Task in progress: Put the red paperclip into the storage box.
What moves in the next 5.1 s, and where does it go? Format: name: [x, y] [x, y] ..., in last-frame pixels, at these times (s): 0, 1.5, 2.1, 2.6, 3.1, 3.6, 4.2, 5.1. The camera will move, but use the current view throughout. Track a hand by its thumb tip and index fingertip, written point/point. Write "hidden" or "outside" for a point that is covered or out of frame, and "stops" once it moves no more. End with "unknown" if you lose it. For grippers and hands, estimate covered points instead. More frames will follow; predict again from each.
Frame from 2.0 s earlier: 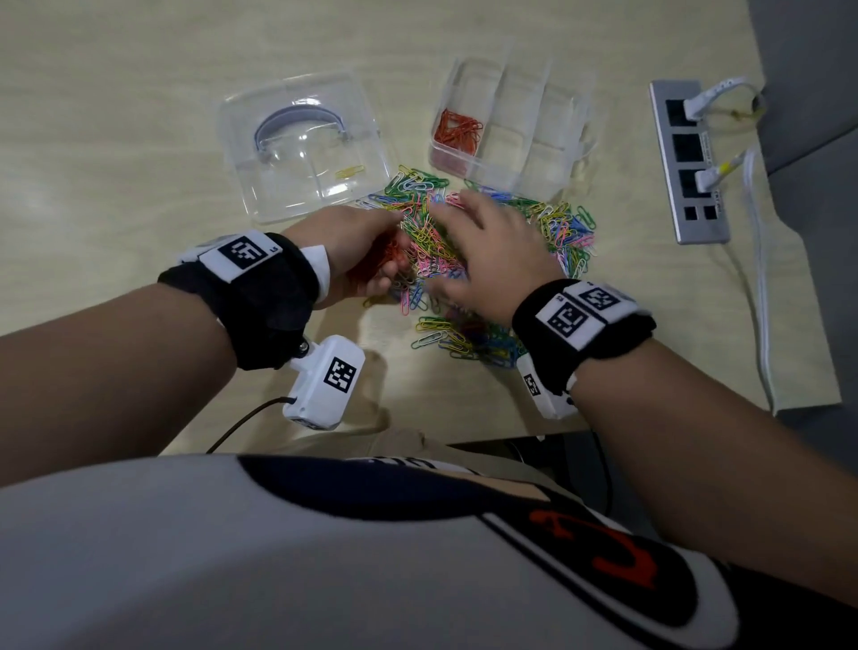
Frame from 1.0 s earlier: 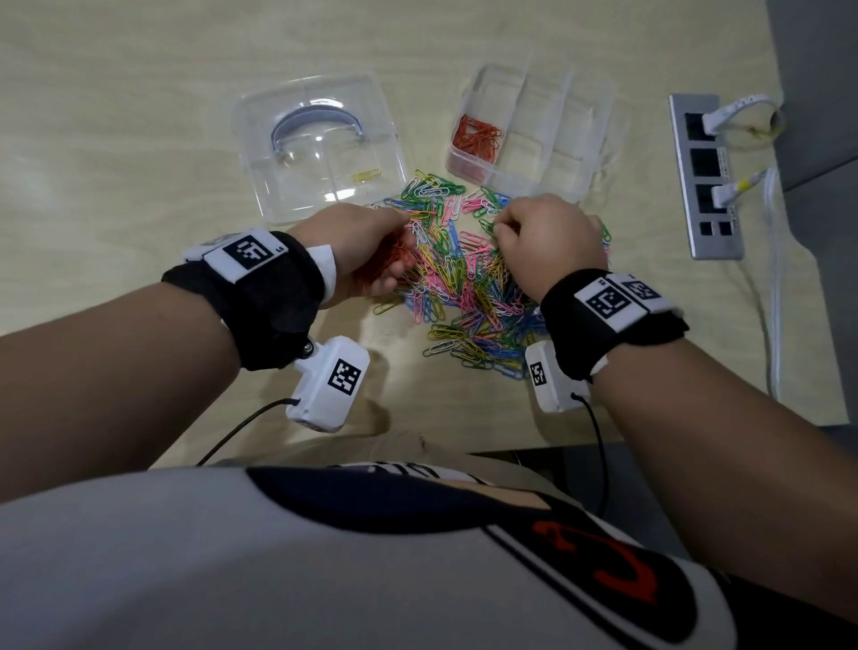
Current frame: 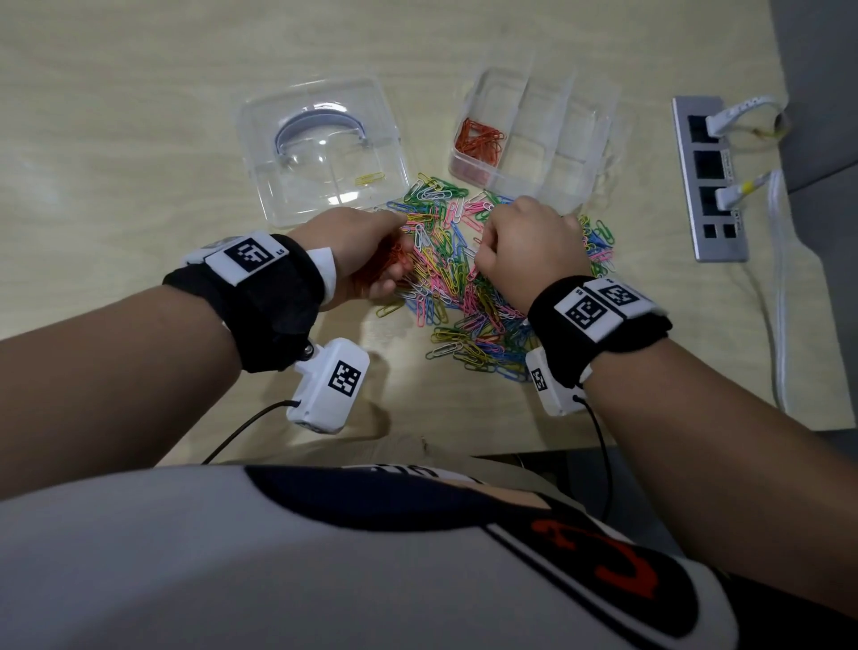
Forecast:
bunch of red paperclips: [393, 257] [351, 254] [337, 254] [330, 252] [392, 269] [394, 283] [402, 288] [420, 288]
pile of multicolored paperclips: [484, 273] [474, 271] [483, 269] [486, 272] [511, 274] stops
left hand: [406, 214]/[411, 246] [367, 210]/[382, 244] [349, 207]/[364, 242] [344, 207]/[360, 243] [411, 226]/[420, 260] [415, 241]/[425, 278] [424, 244]/[432, 282] [446, 246]/[452, 283]
right hand: [482, 237]/[489, 236] [476, 218]/[468, 198] [453, 263]/[455, 232] [507, 246]/[532, 214] [525, 380]/[574, 295] [511, 329]/[502, 325] [510, 306]/[505, 302] [488, 271]/[478, 261]

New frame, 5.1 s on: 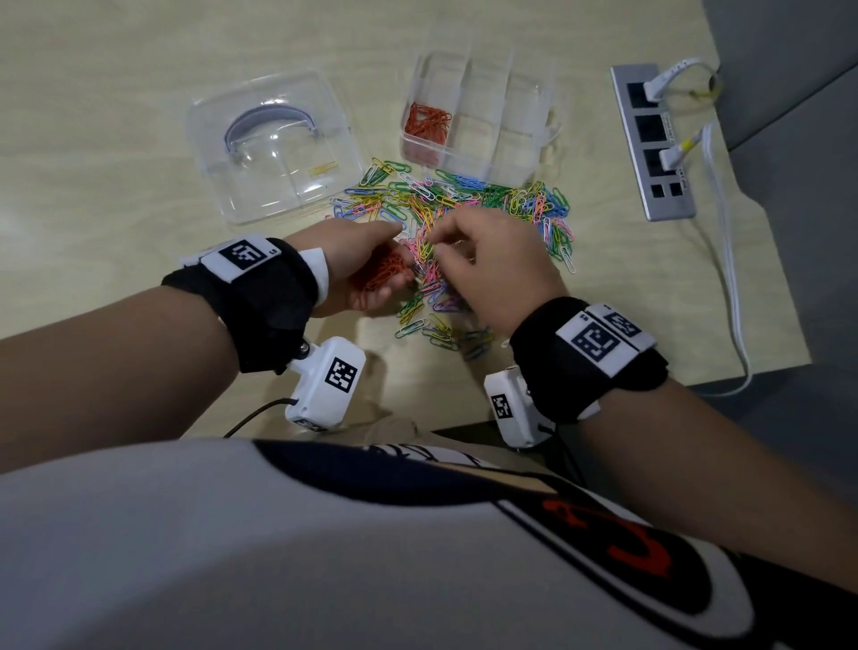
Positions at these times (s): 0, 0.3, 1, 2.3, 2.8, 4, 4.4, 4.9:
bunch of red paperclips: [381, 268] [363, 257] [353, 254] [360, 259] [348, 256] [357, 254] stops
left hand: [402, 225]/[411, 260] [381, 213]/[391, 246] [371, 209]/[381, 243] [377, 214]/[387, 246] [366, 212]/[378, 244] [376, 208]/[383, 244] stops
right hand: [443, 244]/[433, 236] [436, 291]/[477, 220] [432, 253]/[428, 237] [449, 244]/[451, 214] [439, 244]/[451, 201] [458, 213]/[459, 208] [477, 216]/[468, 221] [465, 235]/[464, 238]

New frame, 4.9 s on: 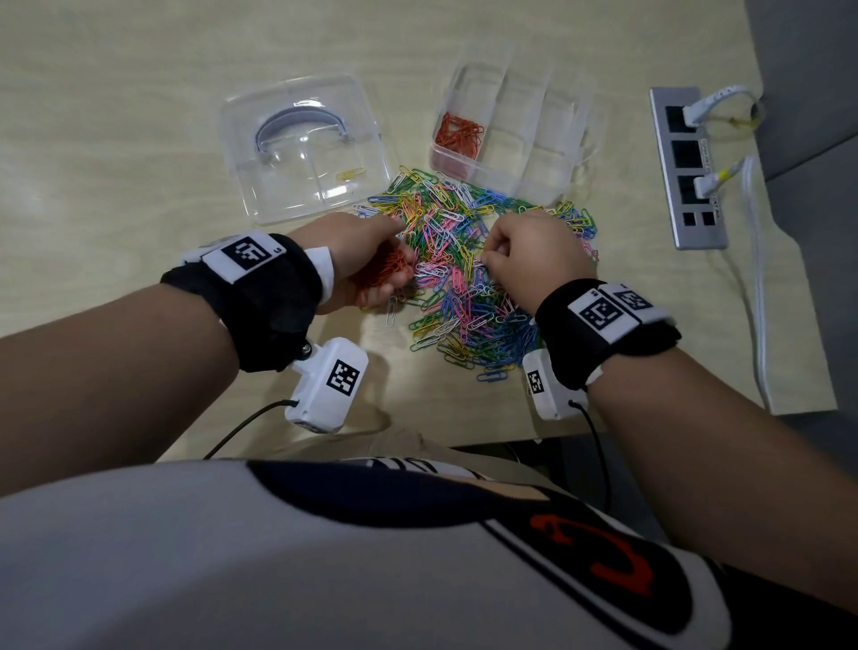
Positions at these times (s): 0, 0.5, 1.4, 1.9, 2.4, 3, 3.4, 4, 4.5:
bunch of red paperclips: [383, 264] [388, 268] [388, 266] [393, 268] [384, 269] [353, 261] [361, 262] [385, 268] [388, 269]
left hand: [404, 220]/[412, 257] [410, 225]/[418, 262] [409, 222]/[417, 259] [413, 222]/[421, 260] [408, 222]/[416, 260] [374, 214]/[383, 250] [382, 217]/[391, 253] [407, 224]/[413, 261] [410, 225]/[416, 262]
right hand: [489, 251]/[488, 255] [516, 228]/[499, 223] [523, 233]/[514, 230] [493, 220]/[481, 209] [435, 240]/[449, 199] [471, 197]/[453, 181] [468, 286]/[520, 225] [472, 234]/[472, 233] [474, 227]/[471, 220]

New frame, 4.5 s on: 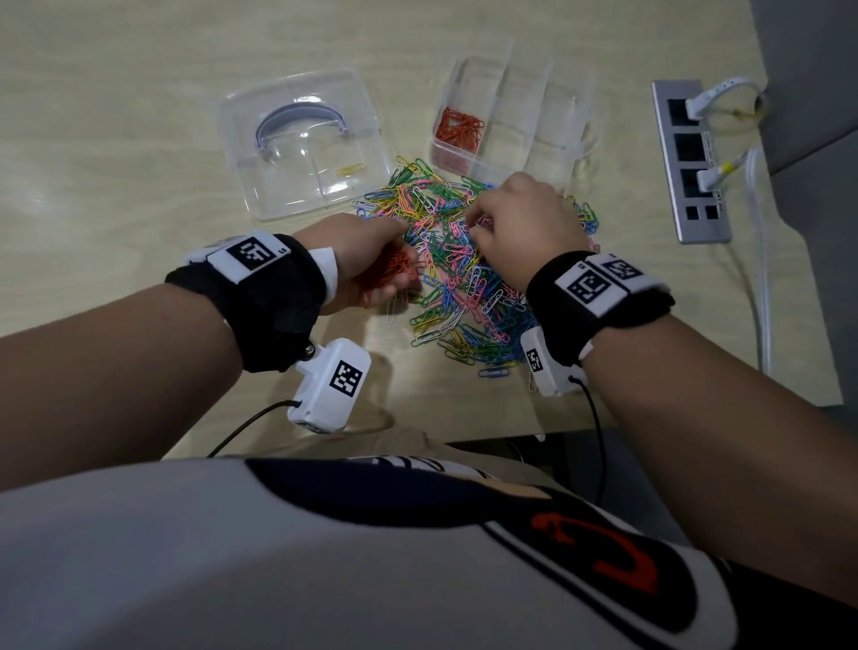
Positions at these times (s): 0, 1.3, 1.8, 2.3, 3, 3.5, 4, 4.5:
bunch of red paperclips: [389, 264] [389, 256] [391, 260] [371, 257] [357, 256] [370, 264] [342, 249] [333, 244]
left hand: [410, 220]/[416, 257] [407, 212]/[415, 249] [414, 206]/[418, 243] [395, 213]/[398, 243] [375, 214]/[382, 245] [398, 215]/[399, 247] [360, 207]/[366, 237] [354, 201]/[360, 229]
right hand: [474, 222]/[472, 215] [482, 216]/[468, 225] [422, 249]/[416, 242] [445, 220]/[438, 181] [442, 305]/[438, 303] [395, 253]/[386, 254] [416, 259]/[402, 228] [482, 192]/[468, 182]

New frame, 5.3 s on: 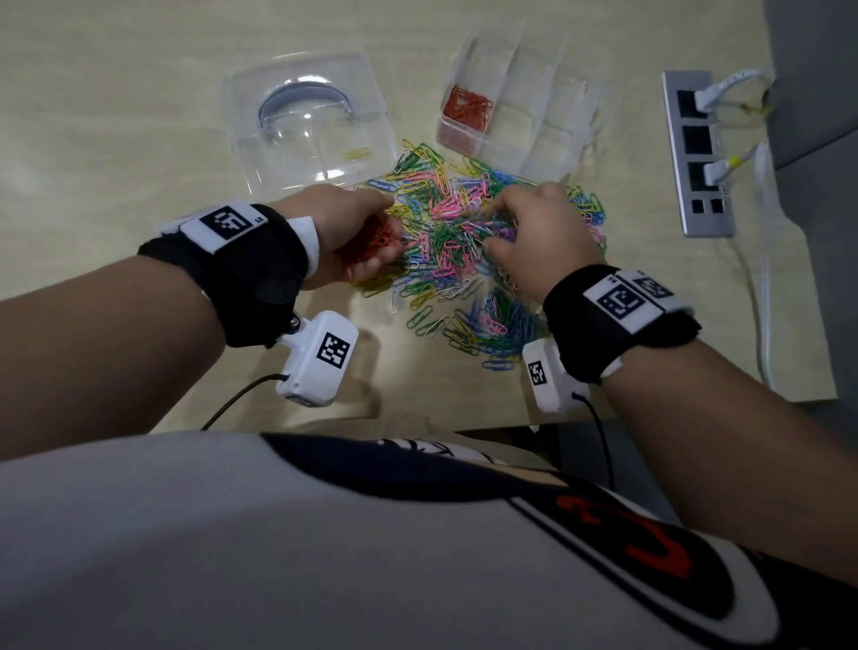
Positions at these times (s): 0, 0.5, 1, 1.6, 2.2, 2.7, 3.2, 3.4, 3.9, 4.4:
bunch of red paperclips: [370, 240] [392, 250] [405, 257] [417, 265] [413, 263] [418, 271] [398, 259] [396, 258] [394, 256] [413, 267]
left hand: [393, 198]/[398, 229] [419, 211]/[423, 243] [430, 219]/[432, 251] [444, 217]/[446, 259] [438, 216]/[442, 257] [451, 233]/[454, 253] [424, 212]/[430, 253] [422, 212]/[428, 254] [417, 209]/[425, 250] [442, 219]/[444, 257]
right hand: [486, 242]/[487, 214] [516, 343]/[557, 309] [507, 276]/[500, 281] [501, 270]/[503, 265] [499, 268]/[502, 266] [439, 256]/[439, 245] [510, 259]/[499, 251] [499, 255]/[500, 246] [526, 245]/[520, 241] [479, 244]/[471, 238]

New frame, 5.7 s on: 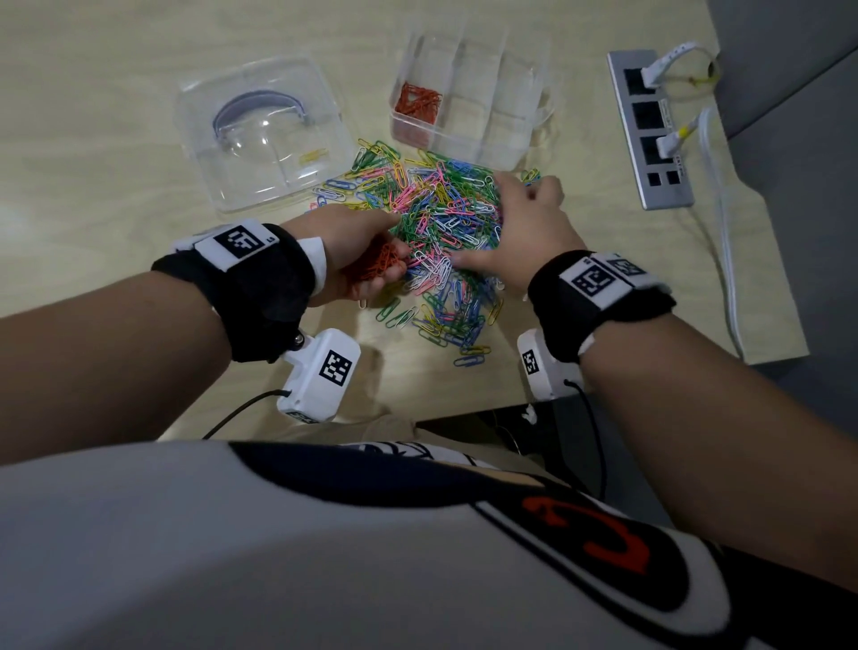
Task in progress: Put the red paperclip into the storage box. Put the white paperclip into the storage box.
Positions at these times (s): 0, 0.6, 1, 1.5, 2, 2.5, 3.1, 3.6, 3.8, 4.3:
bunch of red paperclips: [375, 259] [380, 247] [372, 237] [365, 204] [362, 152] [396, 139] [415, 129] stops
clear compartment storage box: [471, 98] [471, 98] [471, 98] [471, 98] [476, 121] [475, 151] [478, 148] [474, 121] [474, 117] [468, 112]
left hand: [399, 215]/[406, 253] [400, 207]/[407, 245] [394, 196]/[401, 235] [387, 165]/[394, 202] [371, 121]/[385, 157] [403, 98]/[416, 136] [421, 72]/[438, 138] [361, 157]/[363, 160] [328, 199]/[336, 199] [311, 217]/[326, 208]
right hand: [451, 254]/[496, 186] [529, 189]/[522, 184] [573, 186]/[538, 165] [586, 177]/[562, 157] [500, 187]/[485, 168] [502, 221]/[489, 204] [499, 224]/[491, 203] [450, 195]/[444, 189] [422, 200]/[424, 197] [425, 182]/[419, 194]

